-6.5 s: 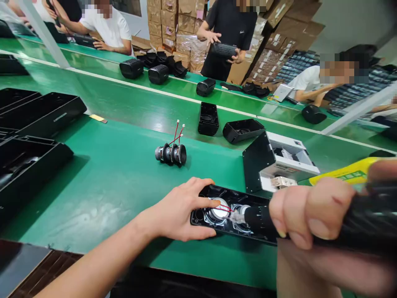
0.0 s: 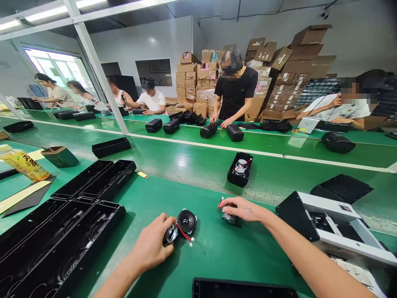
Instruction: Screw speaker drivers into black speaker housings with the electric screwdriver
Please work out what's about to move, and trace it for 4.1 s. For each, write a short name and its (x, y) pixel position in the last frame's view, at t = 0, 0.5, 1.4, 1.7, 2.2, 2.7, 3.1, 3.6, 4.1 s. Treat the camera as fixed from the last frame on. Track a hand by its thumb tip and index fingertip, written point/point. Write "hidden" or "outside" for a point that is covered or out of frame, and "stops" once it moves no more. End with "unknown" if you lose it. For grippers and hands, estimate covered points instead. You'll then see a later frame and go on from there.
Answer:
speaker driver with red wire: (170, 234) (156, 270) outside outside outside outside outside outside outside
speaker driver with red wire: (230, 215) (223, 208) outside outside outside outside outside outside outside
left hand: (164, 245)/(177, 228) outside/(164, 249) outside outside outside outside outside outside outside
right hand: (221, 210)/(220, 208) (213, 198)/(215, 196) outside outside/(304, 296) outside/(296, 285) outside/(297, 288) outside/(298, 287) outside/(310, 295) outside

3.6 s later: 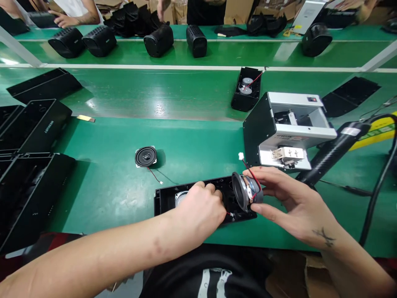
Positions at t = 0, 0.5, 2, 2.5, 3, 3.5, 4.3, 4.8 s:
black electric screwdriver: (331, 155) (331, 155) (331, 155) (331, 155) (377, 167) outside hidden outside
black speaker housing: (205, 204) (205, 204) (199, 206) (199, 205) (208, 196) (216, 190) (223, 192) (226, 192)
speaker driver with red wire: (183, 200) (186, 205) (184, 204) (185, 203) hidden hidden (215, 188) hidden
speaker driver with red wire: (247, 191) (218, 203) (213, 201) (214, 200) (222, 197) (230, 195) (238, 194) (240, 193)
left hand: (203, 219)/(210, 219) (179, 212)/(187, 213) (179, 210)/(186, 212) (179, 212)/(188, 210) unknown
right hand: (253, 204)/(248, 178) (229, 214)/(216, 195) (219, 207)/(210, 194) (215, 207)/(208, 196) unknown

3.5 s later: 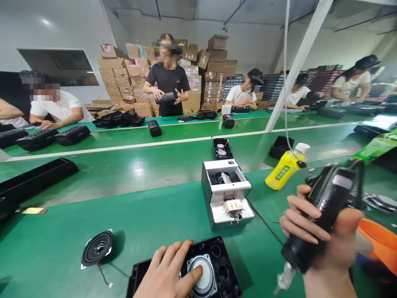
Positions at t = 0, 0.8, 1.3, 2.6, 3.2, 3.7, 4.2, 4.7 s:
black electric screwdriver: (319, 217) (286, 178) (267, 216) (248, 197) (246, 195) (244, 196) (244, 201) (237, 203)
black speaker housing: (185, 273) (190, 276) stops
speaker driver with red wire: (201, 276) (208, 271) stops
left hand: (183, 275)/(199, 265) outside/(205, 266) outside/(208, 269) (207, 272)/(208, 249) (209, 280)/(209, 257) (211, 279)/(209, 255) stops
right hand: (355, 207)/(292, 187) (314, 192)/(248, 171) (292, 195)/(268, 172) (265, 200)/(225, 193) (270, 202)/(221, 190) (268, 202)/(220, 191) (259, 214)/(215, 206) (248, 211)/(209, 206)

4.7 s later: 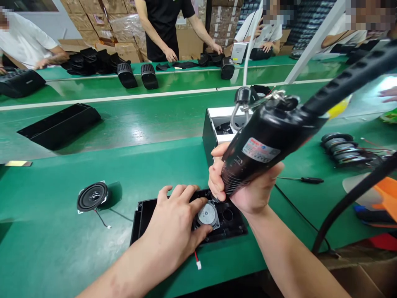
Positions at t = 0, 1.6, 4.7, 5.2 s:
black electric screwdriver: (261, 147) (188, 181) (198, 151) (181, 142)
left hand: (208, 224)/(208, 204) (188, 254)/(201, 219) (159, 246)/(174, 225) (161, 247)/(173, 226)
right hand: (283, 156)/(215, 153) (190, 171)/(185, 144) unknown

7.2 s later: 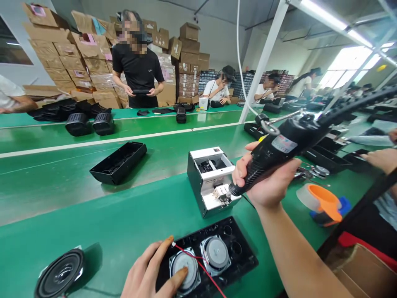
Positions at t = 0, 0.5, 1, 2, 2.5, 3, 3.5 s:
black electric screwdriver: (276, 151) (275, 160) (241, 199) (155, 210) (158, 218) (197, 196) (279, 151)
black speaker housing: hidden hidden (204, 267) (202, 269) (202, 266) (195, 276) (188, 271)
speaker driver with red wire: hidden hidden (184, 276) (181, 280) (180, 278) (179, 279) (165, 284)
right hand: (302, 153)/(247, 148) (311, 167)/(246, 156) (304, 167)/(226, 155) (169, 211)/(137, 209) (171, 229)/(136, 229) (223, 205)/(166, 194) (323, 142)/(254, 143)

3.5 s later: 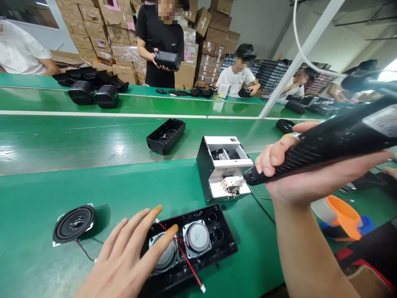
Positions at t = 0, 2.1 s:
black electric screwdriver: (332, 142) (267, 228)
left hand: (158, 281)/(173, 231) (194, 278)/(202, 243)
right hand: outside/(292, 131) (319, 249)/(255, 201)

